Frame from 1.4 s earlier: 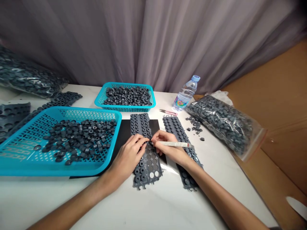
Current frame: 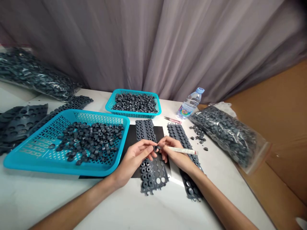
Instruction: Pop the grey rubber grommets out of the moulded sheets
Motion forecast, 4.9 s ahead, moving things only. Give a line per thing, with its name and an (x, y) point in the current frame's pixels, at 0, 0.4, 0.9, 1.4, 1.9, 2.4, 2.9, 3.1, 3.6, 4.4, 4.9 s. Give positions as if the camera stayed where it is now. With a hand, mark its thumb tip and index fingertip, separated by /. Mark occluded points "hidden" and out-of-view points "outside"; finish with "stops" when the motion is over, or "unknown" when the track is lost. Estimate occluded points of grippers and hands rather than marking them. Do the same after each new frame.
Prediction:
small grey rubber grommet: (156, 149) (157, 151) (151, 156) (150, 157) (151, 155) (148, 149) (140, 138) (138, 138) (134, 134) (130, 135) (129, 135)
left hand: (154, 147)/(156, 146) (155, 147)/(160, 148) (153, 150)/(161, 151) (150, 144)/(164, 151) (150, 146)/(165, 147) (150, 151)/(163, 140) (139, 153)/(153, 131) (135, 146)/(152, 129) (125, 119)/(149, 123) (130, 139)/(140, 125) (127, 122)/(141, 123)

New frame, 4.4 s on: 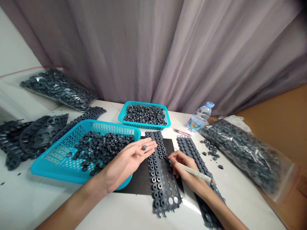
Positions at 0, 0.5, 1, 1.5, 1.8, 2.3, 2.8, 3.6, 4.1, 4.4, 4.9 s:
white pen-style craft knife: (194, 172) (193, 172) (193, 170) (198, 158) (195, 161) (195, 167) (191, 166) (190, 167) (189, 167) (189, 165) (195, 166)
grey moulded rubber grommet sheet: (161, 171) (161, 171) (161, 171) (163, 172) (161, 172) (159, 177) (159, 179) (160, 180) stops
left hand: (145, 152)/(153, 137) (142, 135)/(153, 136) (126, 124)/(129, 123) (169, 168)/(169, 155) (171, 181)/(164, 151) (171, 208)/(163, 158) (164, 164)/(165, 163) (165, 164)/(167, 162) (165, 163)/(167, 166) (161, 154)/(160, 155) (166, 161)/(170, 159)
right hand: (171, 158)/(171, 162) (171, 158)/(171, 161) (172, 156)/(172, 160) (178, 152)/(180, 152) (176, 155)/(177, 157) (176, 161)/(175, 160) (176, 167)/(173, 163) (174, 167)/(172, 165) (174, 167)/(172, 165) (173, 165)/(171, 163) (174, 158)/(173, 159)

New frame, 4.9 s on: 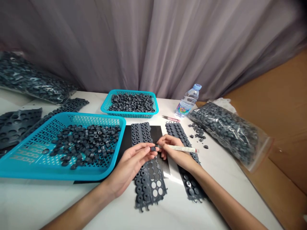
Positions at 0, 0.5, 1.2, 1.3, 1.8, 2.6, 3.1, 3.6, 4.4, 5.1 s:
white pen-style craft knife: (181, 148) (181, 150) (179, 149) (179, 149) (178, 149) (174, 150) (175, 151) (173, 151) (174, 152) (172, 154)
small grey rubber grommet: (153, 149) (154, 151) (153, 152) (152, 149) (93, 120) hidden hidden hidden hidden hidden
left hand: (150, 146)/(154, 145) (150, 148)/(156, 146) (143, 144)/(156, 143) (141, 145)/(155, 141) (84, 111)/(98, 106) (148, 157)/(151, 147) (146, 158)/(151, 151) (146, 155)/(150, 151) (148, 153)/(152, 151) (140, 142)/(141, 145)
right hand: (160, 143)/(160, 145) (160, 144)/(160, 146) (159, 144)/(160, 147) (159, 144)/(160, 147) (157, 143)/(158, 146) (156, 149)/(157, 150) (157, 151)/(156, 152) (158, 152)/(156, 153) stops

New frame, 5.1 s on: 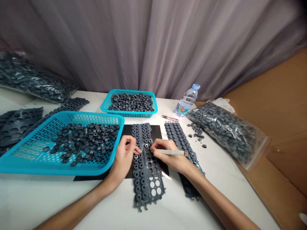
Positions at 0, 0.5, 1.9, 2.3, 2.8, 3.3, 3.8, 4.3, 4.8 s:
white pen-style craft knife: (169, 152) (172, 152) (173, 151) (178, 145) (175, 147) (173, 148) (172, 147) (172, 147) (175, 148)
left hand: (138, 140)/(139, 144) (145, 143)/(148, 142) (103, 118)/(113, 119) (152, 157)/(152, 143) (147, 165)/(149, 145) (147, 149)/(152, 146) (148, 149)/(151, 146) (140, 138)/(141, 141) (146, 145)/(151, 142)
right hand: (154, 151)/(154, 153) (155, 149)/(154, 152) (153, 149)/(153, 151) (159, 141)/(162, 140) (158, 147)/(158, 147) (159, 149)/(158, 148) (158, 148)/(157, 148) (158, 150)/(157, 148) (159, 147)/(157, 145)

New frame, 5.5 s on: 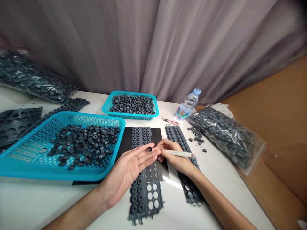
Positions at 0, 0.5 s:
small grey rubber grommet: (150, 149) (85, 116)
left hand: (142, 147)/(153, 144) (83, 110)/(93, 108)

